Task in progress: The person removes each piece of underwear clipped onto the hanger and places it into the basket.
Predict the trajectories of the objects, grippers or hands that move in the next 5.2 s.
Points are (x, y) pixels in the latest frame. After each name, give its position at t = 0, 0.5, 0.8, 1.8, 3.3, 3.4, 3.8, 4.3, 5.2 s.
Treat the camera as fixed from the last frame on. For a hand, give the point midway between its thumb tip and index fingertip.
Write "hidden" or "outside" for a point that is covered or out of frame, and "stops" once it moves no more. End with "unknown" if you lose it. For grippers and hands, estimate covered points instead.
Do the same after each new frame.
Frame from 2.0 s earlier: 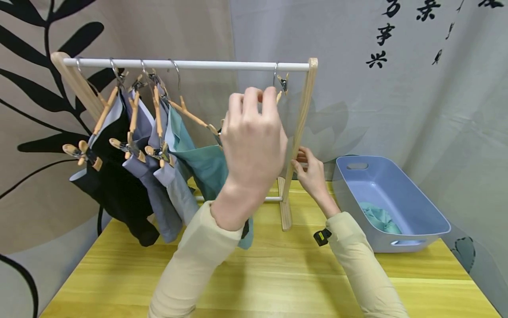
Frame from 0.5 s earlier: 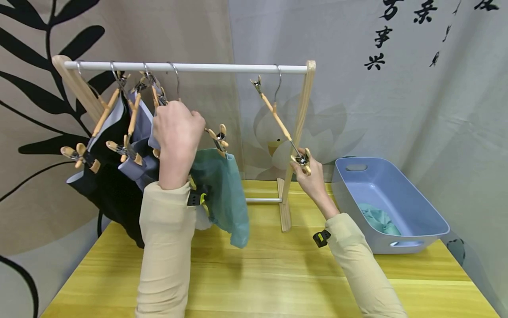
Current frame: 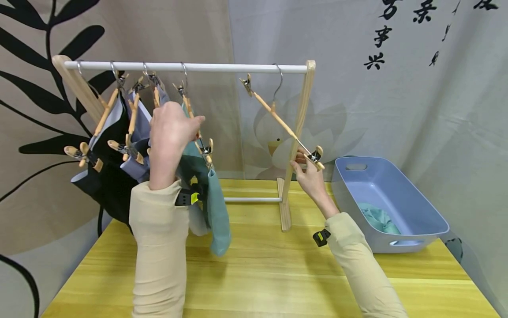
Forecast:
teal boxer briefs: (206, 181) (219, 181) (218, 181) (219, 190) (231, 224) (232, 228) (237, 235) (242, 237) (250, 239)
wooden clip hanger: (192, 118) (209, 120) (210, 120) (210, 124) (233, 176) (236, 180) (241, 189) (246, 195) (251, 200)
left hand: (194, 126) (208, 127) (207, 126) (205, 134) (223, 189) (224, 195) (225, 205) (227, 209) (233, 212)
right hand: (287, 155) (287, 155) (288, 155) (287, 155) (294, 157) (294, 155) (293, 152) (296, 164) (307, 171)

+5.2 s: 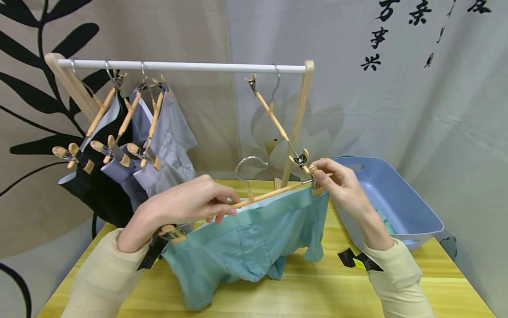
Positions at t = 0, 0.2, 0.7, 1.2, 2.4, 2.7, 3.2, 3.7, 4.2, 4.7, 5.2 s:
teal boxer briefs: (250, 240) (252, 238) (255, 236) (257, 236) (257, 238) (257, 238) (223, 271) (223, 271) (226, 271) (229, 269) (230, 266)
wooden clip hanger: (252, 201) (254, 200) (258, 197) (259, 198) (260, 198) (260, 197) (261, 198) (265, 199) (272, 200) (281, 197) (284, 195)
left hand: (232, 213) (235, 213) (239, 211) (239, 212) (239, 211) (239, 211) (242, 212) (246, 214) (248, 210) (228, 209) (219, 203)
right hand: (306, 172) (309, 171) (314, 170) (315, 170) (316, 168) (316, 167) (312, 168) (283, 185) (275, 197) (285, 192) (289, 192)

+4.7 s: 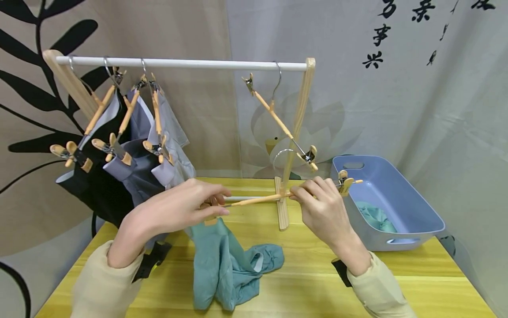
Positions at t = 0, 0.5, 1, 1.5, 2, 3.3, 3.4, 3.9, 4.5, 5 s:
teal boxer briefs: (229, 269) (229, 267) (232, 266) (235, 261) (235, 260) (231, 259) (236, 269) stops
wooden clip hanger: (282, 196) (284, 194) (290, 194) (295, 192) (296, 191) (297, 190) (296, 190) (296, 190) (288, 192) (287, 195)
left hand: (228, 208) (219, 202) (220, 205) (224, 201) (226, 198) (224, 197) (224, 197) (228, 200) (260, 199) (261, 197)
right hand: (285, 192) (289, 191) (293, 191) (298, 189) (300, 187) (300, 186) (300, 187) (300, 188) (294, 190) (291, 192)

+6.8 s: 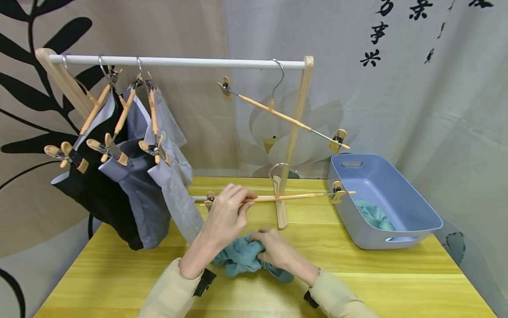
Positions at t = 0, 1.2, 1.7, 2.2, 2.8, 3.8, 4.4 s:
teal boxer briefs: (245, 256) (373, 177) (379, 187) (385, 212) stops
wooden clip hanger: (276, 198) (273, 195) (271, 197) (271, 197) (269, 197) (255, 195) (235, 180)
left hand: (250, 199) (246, 199) (245, 200) (245, 200) (243, 200) (228, 202) (208, 192)
right hand: (250, 247) (382, 174) (393, 186) (387, 196) (358, 180) (292, 143) (286, 142)

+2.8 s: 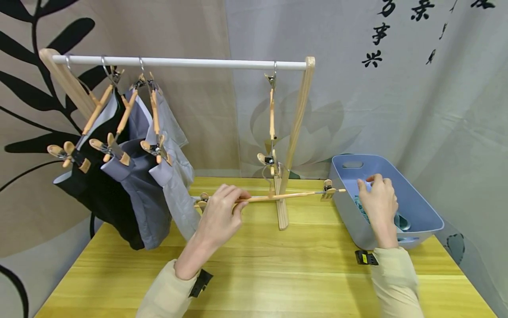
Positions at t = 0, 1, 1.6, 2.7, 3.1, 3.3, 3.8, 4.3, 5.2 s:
wooden clip hanger: (270, 197) (256, 196) (237, 180) (218, 132) (217, 123) (215, 118) (222, 107) (225, 103) (237, 111)
left hand: (244, 200) (229, 202) (209, 192) (193, 151) (191, 141) (191, 134) (200, 121) (204, 117) (212, 128)
right hand: (359, 180) (293, 143) (287, 143) stops

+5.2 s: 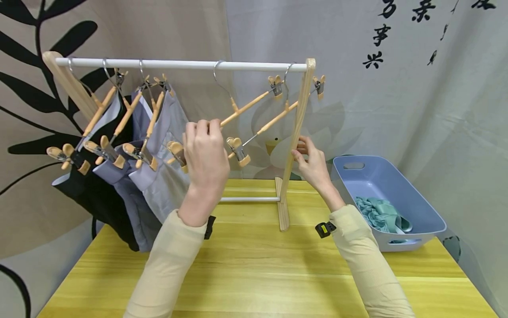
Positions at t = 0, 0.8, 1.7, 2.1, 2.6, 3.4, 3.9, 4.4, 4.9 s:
light gray boxer briefs: (164, 174) (164, 174) (164, 174) (164, 174) (164, 174) (182, 166) (182, 159) (183, 159) (185, 173)
wooden clip hanger: (155, 116) (155, 116) (155, 116) (155, 116) (155, 116) (158, 114) (156, 106) (158, 108) (164, 124)
left hand: (211, 129) (225, 129) (205, 113) (173, 106) (150, 122) (143, 143) (142, 132) (141, 137) (143, 157)

